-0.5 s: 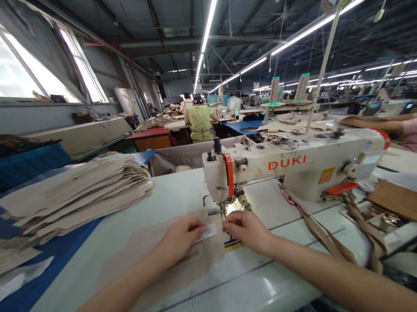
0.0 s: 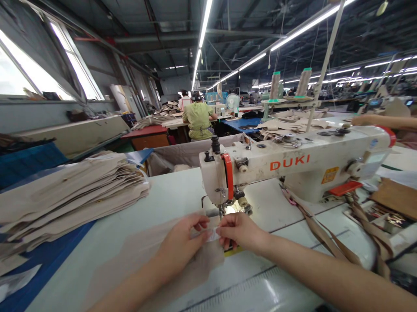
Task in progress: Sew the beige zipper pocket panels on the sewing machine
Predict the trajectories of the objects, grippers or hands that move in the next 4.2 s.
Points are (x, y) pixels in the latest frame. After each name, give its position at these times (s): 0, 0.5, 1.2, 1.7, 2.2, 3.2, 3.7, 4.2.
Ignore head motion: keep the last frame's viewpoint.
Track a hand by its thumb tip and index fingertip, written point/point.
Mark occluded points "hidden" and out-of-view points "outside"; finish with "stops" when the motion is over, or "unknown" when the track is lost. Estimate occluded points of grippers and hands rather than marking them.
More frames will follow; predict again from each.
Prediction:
beige zipper pocket panel: (166, 263) (162, 263) (160, 266) (160, 264) (160, 264) (158, 268) (166, 257) (169, 249)
small white label: (210, 234) (213, 232) (219, 241) (219, 241) (208, 240) (188, 238) (192, 230) (195, 224)
left hand: (209, 232)/(211, 227) (209, 233)/(215, 235) (215, 237)/(219, 244) (211, 239)/(219, 246) (209, 239)/(220, 244) (210, 256)/(221, 239) (216, 242)/(224, 226) (218, 236)/(225, 223)
right hand: (211, 231)/(217, 236) (221, 228)/(221, 235) (224, 271)/(219, 269) (224, 270)/(218, 269) (226, 270)/(221, 270) (226, 244)/(224, 243) (226, 229)/(226, 231) (229, 224)/(230, 230)

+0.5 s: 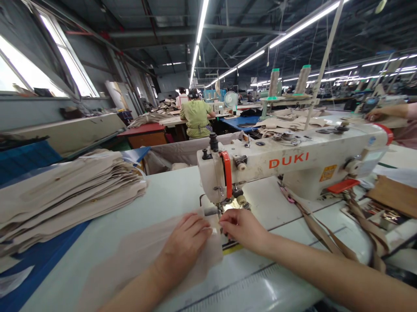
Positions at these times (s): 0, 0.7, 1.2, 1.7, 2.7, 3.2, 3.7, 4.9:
beige zipper pocket panel: (160, 263) (157, 267) (157, 265) (158, 265) (156, 268) (164, 257) (166, 249) (165, 242)
small white label: (212, 231) (217, 240) (217, 240) (207, 239) (186, 237) (190, 229) (193, 223) hidden
left hand: (207, 232)/(214, 234) (213, 236)/(217, 243) (209, 238)/(217, 245) (207, 238)/(219, 242) (208, 255)/(220, 238) (215, 240)/(222, 224) (216, 235)/(223, 221) (216, 225)/(221, 214)
right hand: (220, 226)/(220, 233) (223, 270)/(217, 268) (223, 269)/(216, 268) (224, 269)/(219, 269) (224, 242)/(222, 241) (225, 227)/(224, 230) (228, 223)/(228, 228) (229, 225)/(230, 229)

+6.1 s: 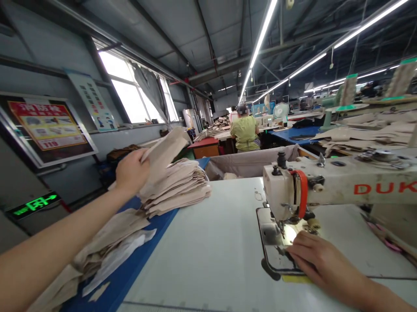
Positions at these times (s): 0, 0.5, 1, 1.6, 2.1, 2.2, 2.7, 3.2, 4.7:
beige zipper pocket panel: (160, 158) (165, 165) (169, 173) stops
beige zipper pocket panel: (114, 231) (114, 231) (114, 231) (103, 234) (65, 198) (56, 190) (190, 277) (220, 290) (229, 276)
right hand: (292, 253)/(290, 261) (292, 255)/(287, 260) (293, 261)/(285, 260) (293, 262)/(285, 258) (292, 260)/(285, 258) (292, 261)/(285, 259) (292, 254)/(290, 262) (291, 255)/(287, 260) (289, 282)/(284, 282)

